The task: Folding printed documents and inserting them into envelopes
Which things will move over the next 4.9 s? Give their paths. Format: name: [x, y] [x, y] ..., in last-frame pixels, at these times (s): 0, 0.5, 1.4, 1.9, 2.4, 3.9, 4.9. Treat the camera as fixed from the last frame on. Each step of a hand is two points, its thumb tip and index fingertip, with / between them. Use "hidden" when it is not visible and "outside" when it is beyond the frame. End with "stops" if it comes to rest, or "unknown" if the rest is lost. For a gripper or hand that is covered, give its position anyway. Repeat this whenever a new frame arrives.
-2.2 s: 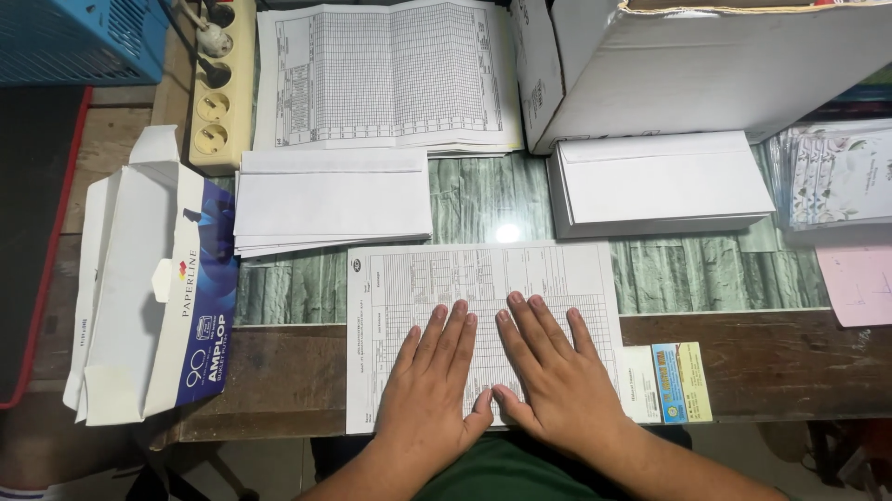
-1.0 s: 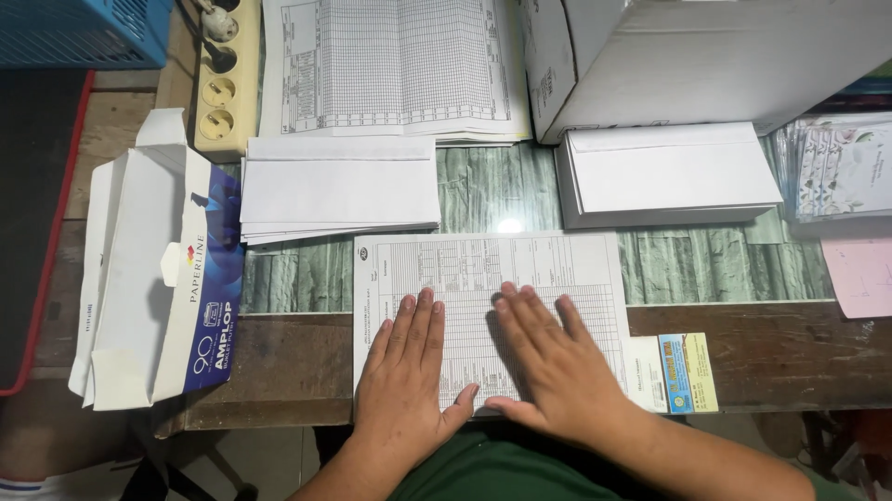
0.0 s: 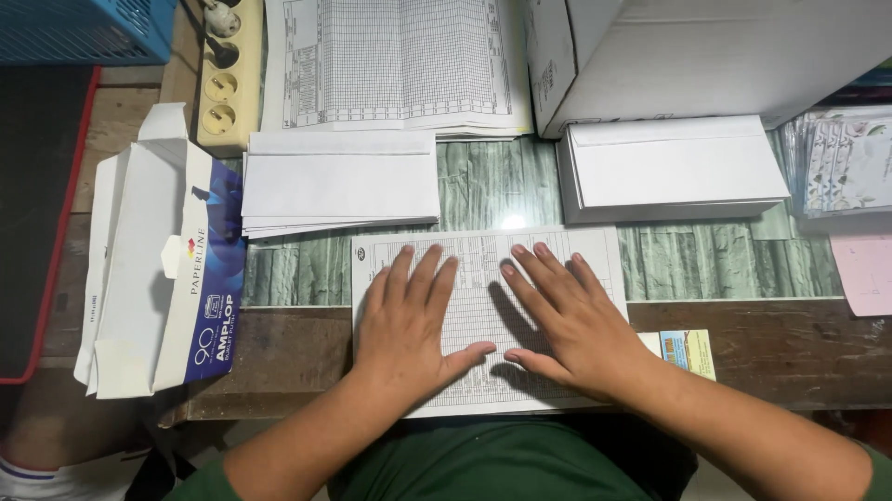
printed form sheet: [488, 320] [488, 320] [488, 320] [488, 320] [488, 320] [370, 5] [393, 60]
left hand: [492, 348]/[453, 262] [483, 343]/[451, 260] [498, 420]/[465, 310] [476, 436]/[460, 331] [393, 439]/[404, 363] [270, 103]/[201, 48] [315, 114]/[305, 96]
right hand: [507, 357]/[507, 269] [509, 351]/[517, 262] [545, 403]/[550, 306] [533, 432]/[529, 330] [609, 424]/[580, 360] [511, 85]/[491, 53] [506, 119]/[495, 100]

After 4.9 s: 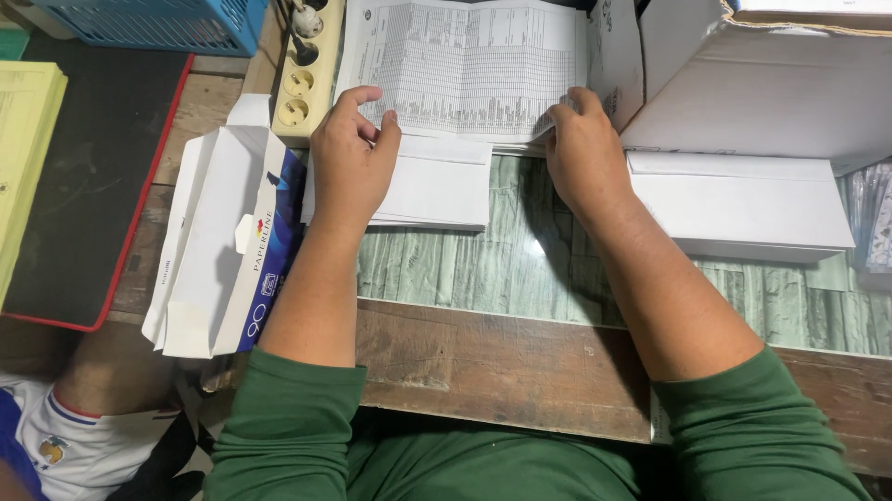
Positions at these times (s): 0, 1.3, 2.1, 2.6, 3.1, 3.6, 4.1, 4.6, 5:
white envelope: [736, 200] [736, 200] [727, 203] [579, 265] [551, 252] [599, 219] [593, 218] [670, 205] [592, 165]
creased printed grid sheet: hidden hidden hidden hidden hidden hidden [536, 206] [497, 202] [576, 243]
left hand: [388, 114]/[381, 97] [403, 132]/[405, 113] [464, 180]/[480, 166] [556, 224]/[546, 206] [541, 242]/[527, 190] [524, 215]/[538, 178] [553, 235]/[529, 183] [489, 167]/[519, 172] [560, 231]/[555, 241]
right hand: [565, 137]/[556, 116] [559, 158]/[528, 103] [738, 264]/[715, 221] [589, 284]/[614, 285] [588, 275]/[586, 224] [625, 252]/[628, 212] [608, 249]/[617, 207] [682, 227]/[718, 184] [626, 245]/[596, 225]

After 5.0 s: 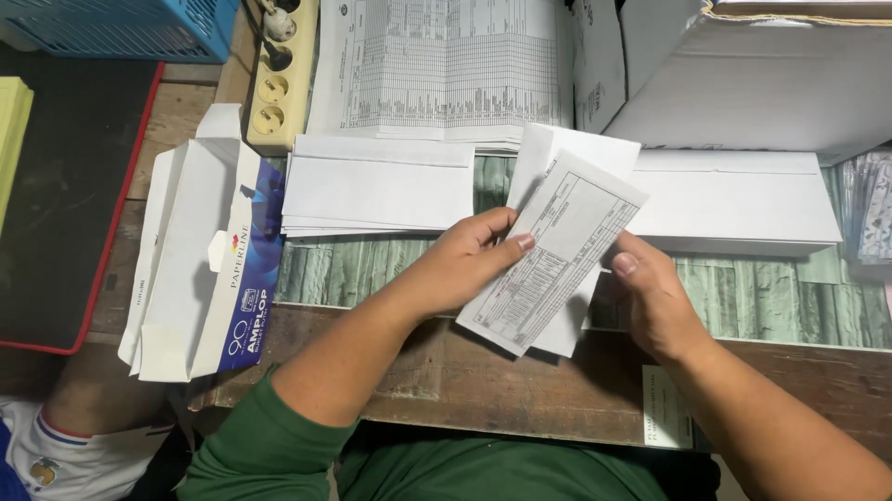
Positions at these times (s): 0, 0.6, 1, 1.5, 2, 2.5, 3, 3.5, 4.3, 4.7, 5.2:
white envelope: [564, 174] [530, 236] [462, 222] [372, 173] [376, 182] stops
creased printed grid sheet: [553, 253] [612, 321] [620, 302] [615, 294] [571, 273] [586, 282] [581, 257] [571, 234] [583, 205] [608, 197] [617, 171]
left hand: [536, 242]/[533, 251] [536, 317]/[502, 240] [448, 298]/[465, 213] [372, 238]/[394, 205] [432, 245]/[441, 196] [564, 280]/[557, 262] [517, 239]/[523, 212] [476, 189]/[476, 168] [477, 196]/[479, 165] [435, 156]/[430, 189] [419, 147]/[412, 173]
right hand: [607, 250]/[577, 230] [632, 272]/[599, 268] [653, 250]/[605, 241] [646, 246]/[591, 235] [594, 257]/[594, 222] [593, 256]/[606, 234] [626, 265]/[621, 234] [678, 266]/[658, 234] [690, 212]/[692, 178] [791, 182]/[771, 186] [834, 177]/[811, 205]

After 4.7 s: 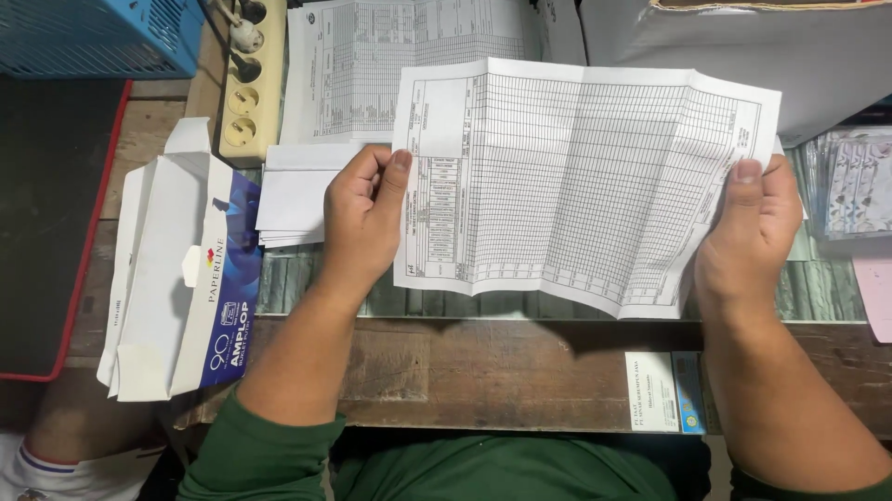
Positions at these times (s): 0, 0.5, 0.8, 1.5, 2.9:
creased printed grid sheet: [576, 188] [582, 162] [583, 157] [565, 181] [588, 139]
left hand: [403, 157]/[401, 190] [386, 149]/[382, 175] [381, 147]/[381, 171] [398, 152]/[384, 185] [388, 197]/[341, 237]
right hand: [750, 164]/[732, 168] [790, 156]/[772, 185] [791, 157]/[775, 190] [754, 161]/[729, 186] [803, 184]/[778, 233]

